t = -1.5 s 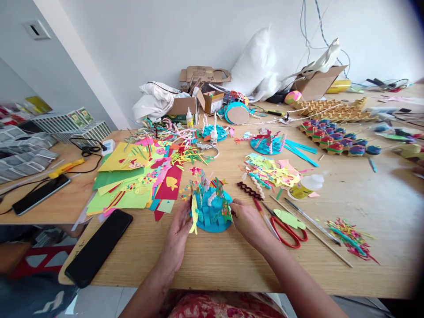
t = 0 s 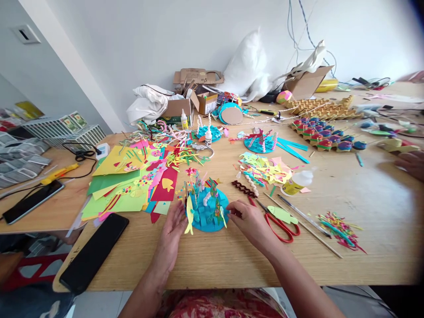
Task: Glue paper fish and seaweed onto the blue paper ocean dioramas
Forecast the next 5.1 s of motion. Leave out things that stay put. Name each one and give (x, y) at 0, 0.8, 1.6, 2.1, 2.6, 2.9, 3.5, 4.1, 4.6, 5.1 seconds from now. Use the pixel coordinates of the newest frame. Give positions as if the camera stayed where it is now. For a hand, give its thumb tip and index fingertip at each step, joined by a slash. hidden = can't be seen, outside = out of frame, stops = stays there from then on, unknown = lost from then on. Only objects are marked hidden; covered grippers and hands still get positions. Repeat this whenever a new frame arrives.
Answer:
blue paper ocean diorama with fish: (207, 210) (208, 210) (209, 210) (210, 210) (211, 207) (213, 206) (213, 204) stops
left hand: (186, 217)/(182, 200) (183, 210)/(178, 195) (186, 202)/(183, 188) (188, 209)/(184, 193) (186, 212)/(183, 198) (186, 214)/(183, 200) (187, 215)/(185, 201) (186, 214)/(184, 201) (189, 212)/(189, 202) (195, 214)/(193, 204)
right hand: (231, 214)/(226, 212) (243, 219)/(237, 211) (242, 226)/(235, 215) (245, 222)/(238, 211) (237, 215)/(237, 204) (235, 209)/(235, 199) (232, 207)/(233, 195) (236, 203)/(235, 192) (239, 202)/(237, 191) (239, 203)/(236, 191)

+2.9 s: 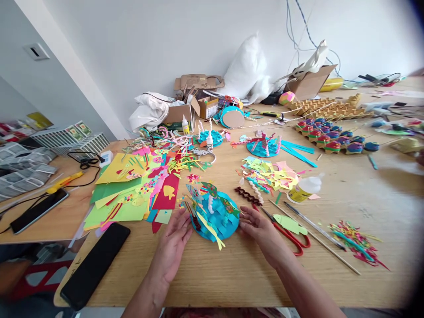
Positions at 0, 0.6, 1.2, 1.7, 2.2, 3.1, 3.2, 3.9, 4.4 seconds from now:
blue paper ocean diorama with fish: (215, 216) (215, 213) (217, 212) (218, 212) (218, 212) (208, 215) stops
left hand: (187, 225)/(184, 209) (187, 226)/(186, 211) (186, 226)/(185, 211) (190, 223)/(190, 211) (197, 225)/(195, 214) (193, 231)/(191, 222) (192, 231)/(190, 222) (188, 232)/(186, 221) (192, 229)/(190, 220)
right hand: (238, 220)/(238, 208) (235, 218)/(235, 203) (239, 213)/(238, 201) (242, 212)/(240, 199) (242, 213)/(239, 199) (231, 214)/(228, 199) (230, 215)/(228, 199) (225, 214)/(223, 199) (228, 212)/(226, 199)

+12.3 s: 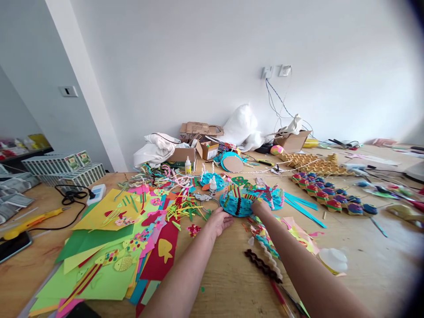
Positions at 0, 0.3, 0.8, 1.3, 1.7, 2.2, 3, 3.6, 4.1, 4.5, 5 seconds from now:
left hand: (231, 217)/(230, 210) (232, 217)/(231, 210) (230, 217)/(229, 211) (227, 219)/(225, 209) (225, 229)/(221, 217) (222, 267)/(221, 251) (182, 260)/(183, 251) (233, 271)/(240, 265) (234, 268)/(233, 265) (226, 263)/(223, 278) (223, 262)/(220, 277)

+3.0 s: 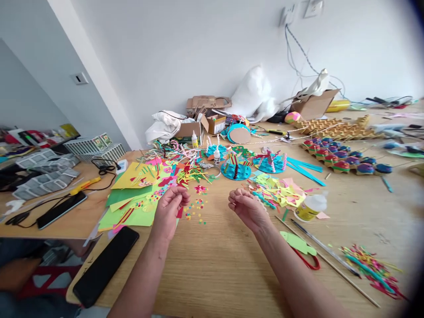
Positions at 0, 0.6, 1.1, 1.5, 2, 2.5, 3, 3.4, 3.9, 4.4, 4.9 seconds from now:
left hand: (184, 195)/(185, 191) (222, 203)/(227, 199) (224, 203)/(224, 202) (219, 202)/(217, 212) (218, 202)/(215, 212) (212, 202)/(211, 213) (207, 198)/(203, 209) (207, 196)/(204, 206) (210, 198)/(211, 201) (212, 199)/(212, 205) (217, 203)/(219, 207)
right hand: (234, 197)/(242, 198) (240, 198)/(239, 202) (231, 199)/(227, 201) (224, 203)/(220, 206) (223, 203)/(219, 206) (221, 205)/(216, 206) (218, 208)/(209, 203) (216, 210)/(208, 201) (225, 203)/(216, 197) (218, 206)/(218, 203) (216, 209)/(214, 205)

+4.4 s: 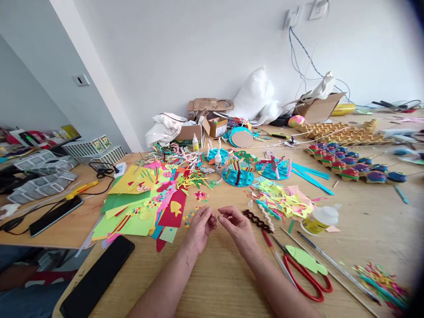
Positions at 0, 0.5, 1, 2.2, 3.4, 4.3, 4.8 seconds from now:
left hand: (212, 209)/(212, 215) (218, 214)/(220, 218) (219, 214)/(222, 217) (210, 209)/(215, 214) (218, 215)/(225, 213) (219, 215)/(230, 210) (229, 225)/(231, 209)
right hand: (218, 218)/(218, 213) (216, 221)/(215, 215) (219, 219)/(216, 220) (227, 210)/(226, 214) (229, 212)/(231, 218) (231, 209)/(232, 211) (232, 208)/(233, 213)

